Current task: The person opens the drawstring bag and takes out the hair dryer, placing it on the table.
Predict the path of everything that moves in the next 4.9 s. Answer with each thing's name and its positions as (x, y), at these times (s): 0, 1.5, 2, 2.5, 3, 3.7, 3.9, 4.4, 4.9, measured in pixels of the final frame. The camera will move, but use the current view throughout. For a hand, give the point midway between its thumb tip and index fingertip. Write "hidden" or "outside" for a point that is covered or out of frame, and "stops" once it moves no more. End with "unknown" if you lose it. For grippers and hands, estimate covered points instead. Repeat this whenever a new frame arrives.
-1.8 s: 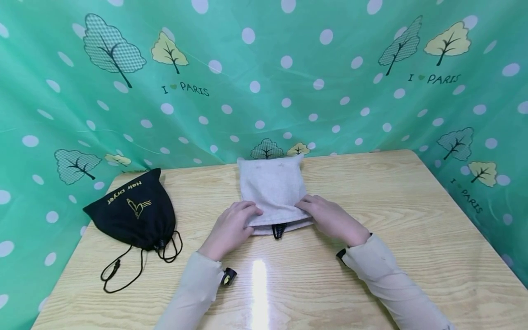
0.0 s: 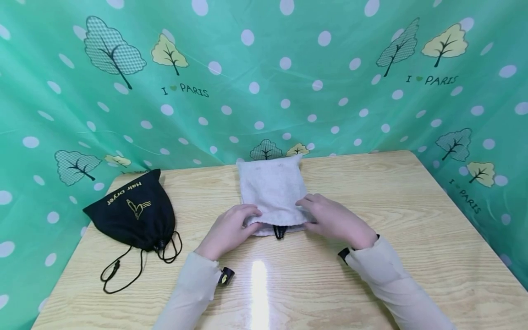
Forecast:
left hand: (258, 221) (260, 220) (256, 215) (256, 218) (254, 213) (245, 204) (242, 201) (237, 200) (235, 199)
right hand: (298, 215) (278, 225) (277, 220) (281, 211) (281, 211) (285, 209) (285, 209) (285, 207) (284, 204)

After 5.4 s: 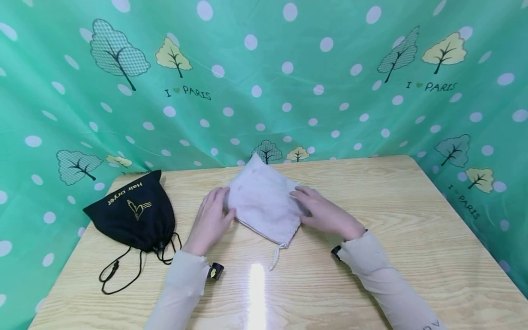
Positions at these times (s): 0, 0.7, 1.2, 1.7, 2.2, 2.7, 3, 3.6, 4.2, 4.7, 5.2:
dark green hair dryer: hidden hidden (306, 206) (309, 206) (312, 204) (311, 204) (311, 204) (315, 202) stops
left hand: (228, 198) (226, 198) (218, 198) (217, 199) (216, 201) (221, 198) (220, 201) (218, 201) (216, 206) stops
right hand: (292, 205) (302, 215) (299, 212) (301, 213) (306, 208) (302, 206) (303, 205) (311, 204) (306, 202) (312, 201) (312, 200)

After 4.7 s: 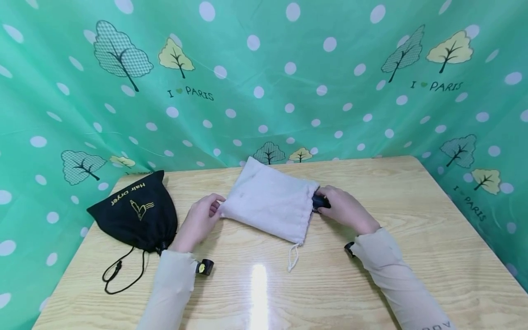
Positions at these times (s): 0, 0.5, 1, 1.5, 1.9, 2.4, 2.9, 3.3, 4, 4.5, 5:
right hand: (315, 202) (314, 201) (319, 199) (314, 201) (317, 201) (321, 198) (317, 198) (319, 197) (323, 196) stops

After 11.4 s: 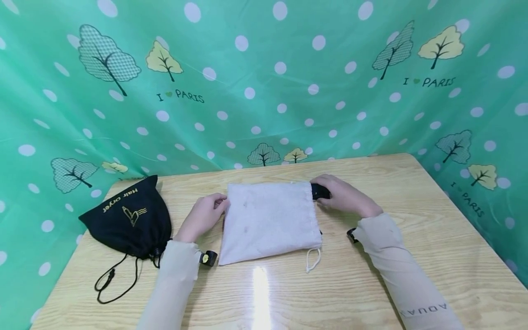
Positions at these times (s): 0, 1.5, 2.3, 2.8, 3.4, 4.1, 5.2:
left hand: (224, 199) (221, 200) (220, 205) (220, 206) (221, 208) (228, 206) (230, 211)
right hand: (312, 191) (317, 190) (321, 190) (325, 191) (329, 192) (322, 198) (328, 200)

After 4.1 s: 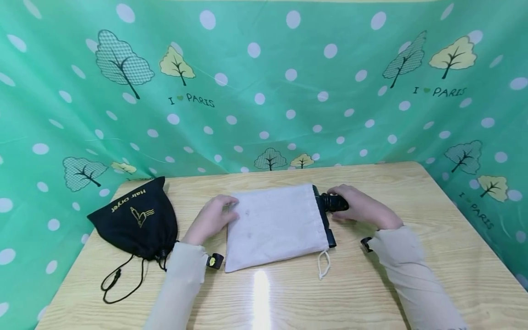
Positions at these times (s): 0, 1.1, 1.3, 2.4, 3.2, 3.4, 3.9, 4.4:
dark green hair dryer: (326, 204) (327, 206) (330, 206) (333, 206) (336, 206) (336, 206) (345, 205) (345, 205)
left hand: (234, 209) (236, 214) (235, 214) (248, 225) (252, 225) (253, 229) (252, 230) (264, 241)
right hand: (329, 204) (335, 206) (339, 206) (343, 202) (348, 201) (349, 202) (358, 199) (354, 199)

